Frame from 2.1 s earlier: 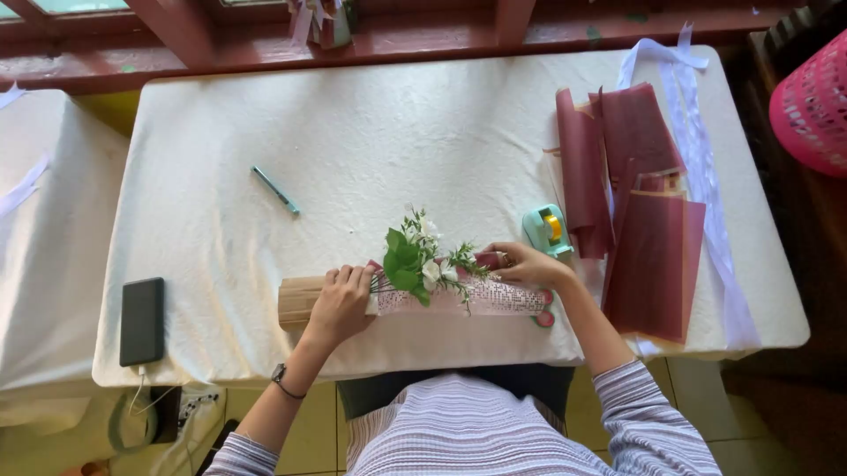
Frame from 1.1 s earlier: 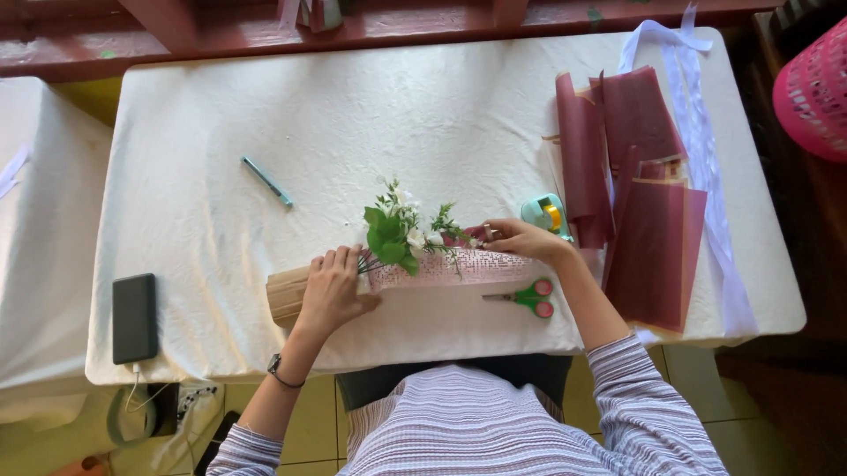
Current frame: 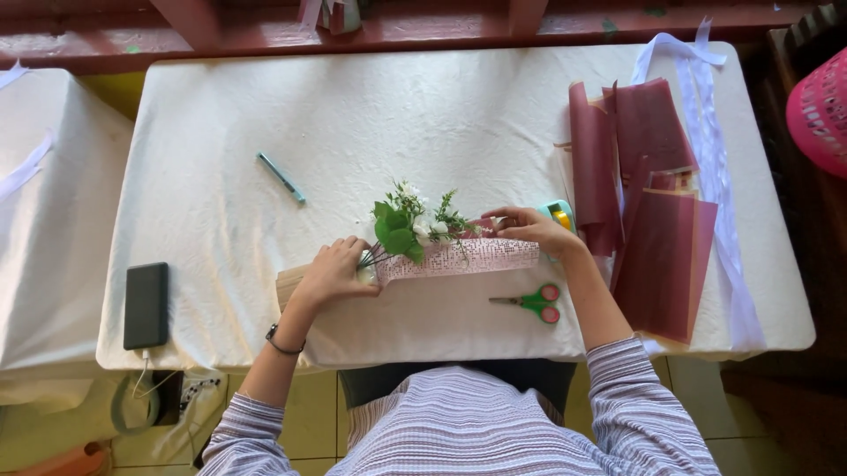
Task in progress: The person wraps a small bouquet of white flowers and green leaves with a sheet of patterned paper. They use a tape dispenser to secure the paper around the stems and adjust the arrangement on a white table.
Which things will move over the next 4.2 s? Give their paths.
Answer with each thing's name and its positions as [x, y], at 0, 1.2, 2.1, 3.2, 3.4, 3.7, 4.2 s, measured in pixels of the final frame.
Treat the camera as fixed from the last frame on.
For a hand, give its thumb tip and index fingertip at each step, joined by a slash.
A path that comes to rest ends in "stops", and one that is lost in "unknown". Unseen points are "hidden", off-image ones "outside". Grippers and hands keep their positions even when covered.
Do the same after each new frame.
white flower bouquet with cardboard base: [375, 254] [396, 252] [441, 263] [440, 258] [451, 263] [456, 252] [455, 261]
pink patterned mesh sheet: [457, 257] [444, 209] [462, 195] [469, 204] [472, 203] [471, 210] [471, 211]
maroon wrapping sheet with gold edge: [463, 231] [460, 222] [466, 212] [445, 214] [444, 213] [426, 227] [420, 232]
left hand: [382, 298]/[369, 253] [433, 276]/[387, 262] [463, 301]/[434, 271] [431, 262]/[435, 255] [436, 268]/[432, 247] [422, 256]/[425, 249] [433, 263]/[435, 265]
right hand: [498, 236]/[481, 215] [424, 274]/[430, 252] [459, 256]/[458, 246] [433, 284]/[467, 244] [431, 301]/[461, 254] [445, 289]/[463, 253] [446, 301]/[472, 253]

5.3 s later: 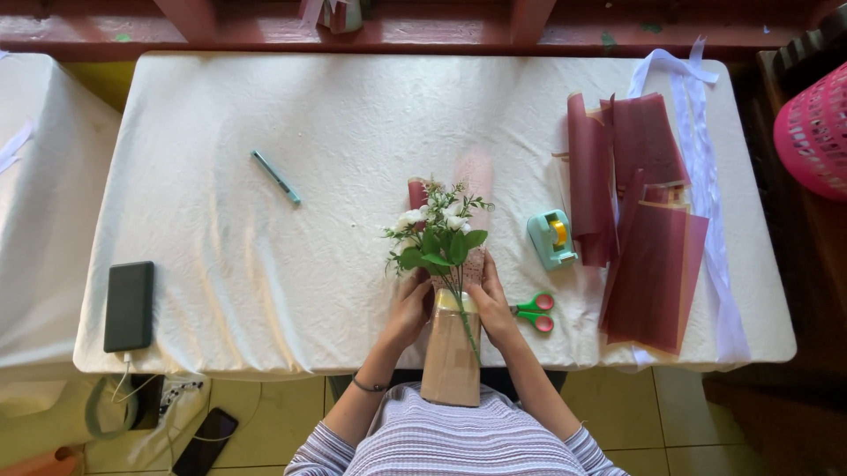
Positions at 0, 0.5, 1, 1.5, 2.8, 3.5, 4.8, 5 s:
white flower bouquet with cardboard base: [451, 275] [452, 272] [449, 276] [450, 271] [444, 271] [425, 249] [441, 242] [441, 242]
pink patterned mesh sheet: [471, 225] [470, 220] [485, 207] [461, 213] [392, 196] [396, 212] [428, 223] [428, 223]
maroon wrapping sheet with gold edge: [421, 242] [422, 241] [431, 240] [417, 243] hidden [370, 228] [329, 199] [333, 222]
left hand: [435, 275]/[427, 262] [430, 272]/[432, 281] [429, 266]/[441, 285] [430, 270]/[430, 249] [443, 303]/[407, 243] [401, 238]/[389, 219] [371, 258]/[364, 237] [460, 287]/[457, 263]
right hand: [472, 287]/[484, 248] [473, 284]/[491, 245] [468, 267]/[485, 231] [436, 253]/[476, 214] [471, 285]/[497, 244] [445, 275]/[451, 253] [451, 257]/[461, 244] [466, 263]/[477, 242]

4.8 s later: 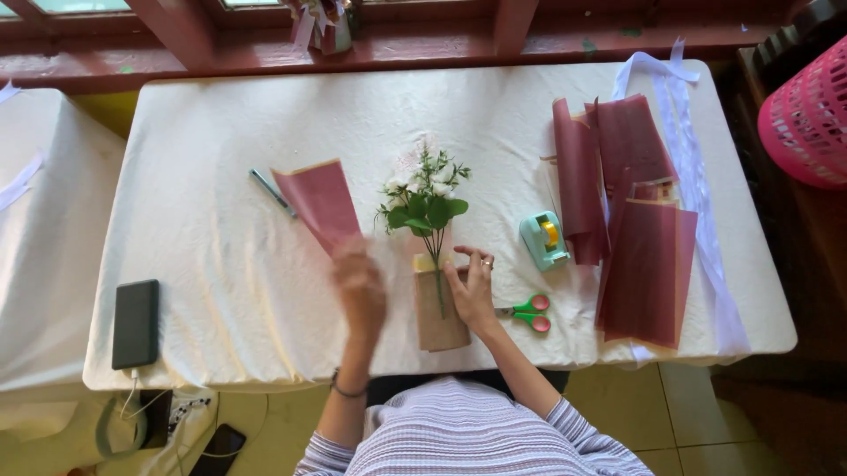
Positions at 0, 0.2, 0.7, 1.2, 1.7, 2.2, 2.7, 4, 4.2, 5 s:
pink patterned mesh sheet: [417, 227] [417, 227] [417, 227] [417, 227] [433, 219] [473, 124] [480, 159] [460, 206] [458, 205] [480, 220]
maroon wrapping sheet with gold edge: [324, 212] [328, 233] stops
left hand: [368, 266]/[361, 247] [455, 291]/[451, 267] [484, 310]/[454, 270] [493, 329]/[476, 274] [455, 273]/[415, 241] [438, 296]/[420, 230] [440, 307]/[427, 246] [445, 311]/[448, 270] [444, 301]/[443, 268] [436, 314]/[419, 264]
right hand: [445, 262]/[456, 249] [460, 267]/[470, 247] [551, 255]/[559, 244] [544, 260]/[551, 245] [445, 244]/[441, 230] [461, 239]/[457, 210] [478, 243]/[470, 195] [440, 280]/[440, 271] [443, 274]/[443, 273] [433, 268]/[438, 274]

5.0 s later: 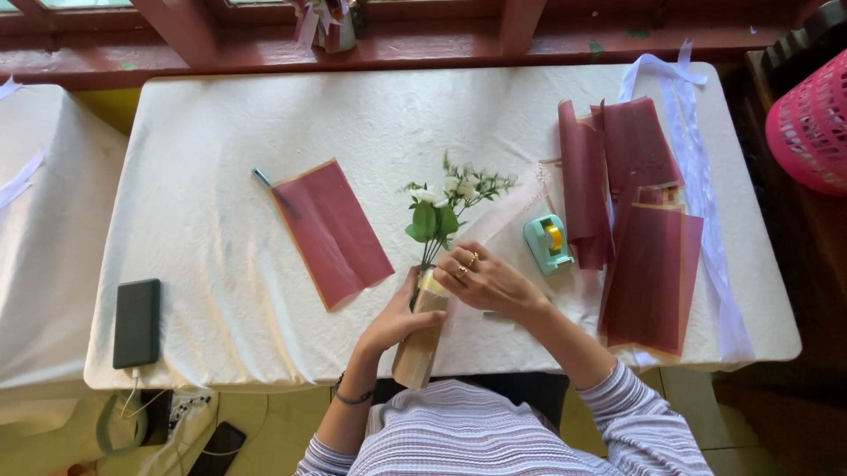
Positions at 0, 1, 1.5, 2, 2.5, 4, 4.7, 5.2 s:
white flower bouquet with cardboard base: [429, 260] [416, 270] [406, 256] [370, 247] [397, 243] [405, 236] [458, 250] [438, 250]
pink patterned mesh sheet: [487, 225] [465, 234] [476, 203] [562, 162] [513, 217] stops
left hand: [441, 317]/[423, 266] [433, 340]/[414, 270] [379, 309]/[395, 278] [364, 316]/[375, 262] [391, 310]/[385, 252] [441, 302]/[399, 248] [485, 311]/[443, 271] [451, 280]/[443, 244]
right hand: [438, 272]/[444, 278] [441, 249]/[443, 227] [472, 242]/[478, 212] [545, 223]/[558, 201] [433, 261]/[431, 247] [441, 266]/[457, 232] [443, 285]/[436, 235] [437, 275]/[432, 259]

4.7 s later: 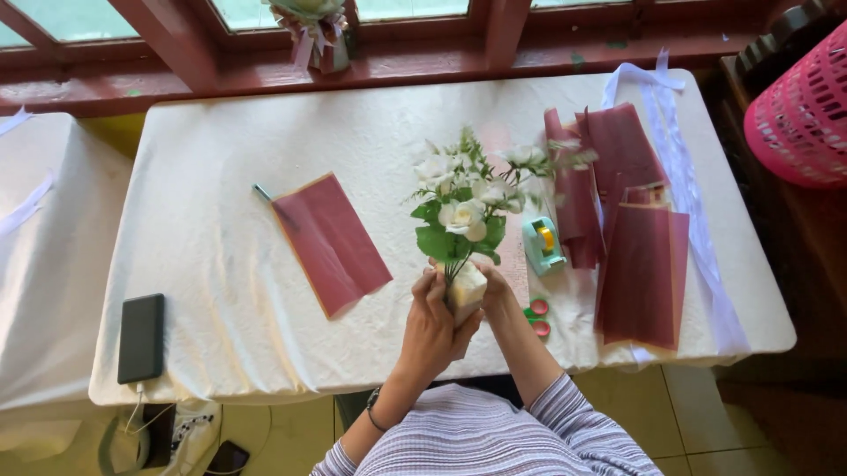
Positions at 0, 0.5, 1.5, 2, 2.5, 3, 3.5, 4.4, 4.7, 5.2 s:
white flower bouquet with cardboard base: [457, 254] [439, 256] [445, 254] [440, 250] [444, 255] [458, 244] [454, 242] [430, 254] stops
pink patterned mesh sheet: [504, 222] [504, 222] [504, 222] [504, 222] [504, 222] [504, 222] [504, 222] [504, 222] [504, 222] [481, 192]
left hand: [485, 312]/[443, 274] [451, 283]/[442, 250] [441, 279]/[423, 271] [440, 291]/[427, 268] [444, 293]/[433, 267] [464, 285]/[452, 253] [450, 273]/[449, 251] [459, 282]/[404, 255] [440, 271]/[387, 248] [512, 279]/[470, 216]
right hand: [444, 290]/[435, 242] [437, 282]/[433, 267] [428, 266]/[436, 248] [423, 262]/[424, 248] [451, 290]/[454, 294] [466, 279]/[466, 255] [466, 280]/[461, 260] [483, 272]/[525, 240] [490, 277]/[522, 241] [539, 248]/[527, 229]

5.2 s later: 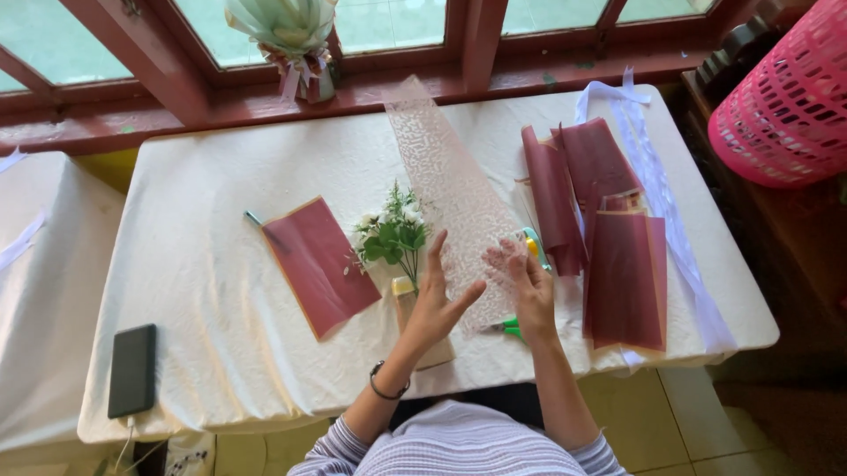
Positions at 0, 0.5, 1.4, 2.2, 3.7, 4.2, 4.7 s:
white flower bouquet with cardboard base: [409, 270] [409, 270] [372, 258] [441, 269] [426, 274] [426, 274] [418, 273]
pink patterned mesh sheet: [454, 205] [477, 223] [486, 219] [429, 254] [416, 257] [416, 255] [427, 254]
left hand: [489, 285]/[445, 229] [459, 274]/[449, 220] [397, 308]/[383, 286] [453, 309]/[427, 292] [403, 315]/[395, 294] [406, 298]/[377, 279] [451, 324]/[402, 280]
right hand: [513, 254]/[502, 237] [535, 235]/[495, 225] [516, 238]/[502, 217] [451, 262]/[462, 240] [450, 299]/[448, 288] [456, 289]/[454, 283] [460, 276]/[460, 270]

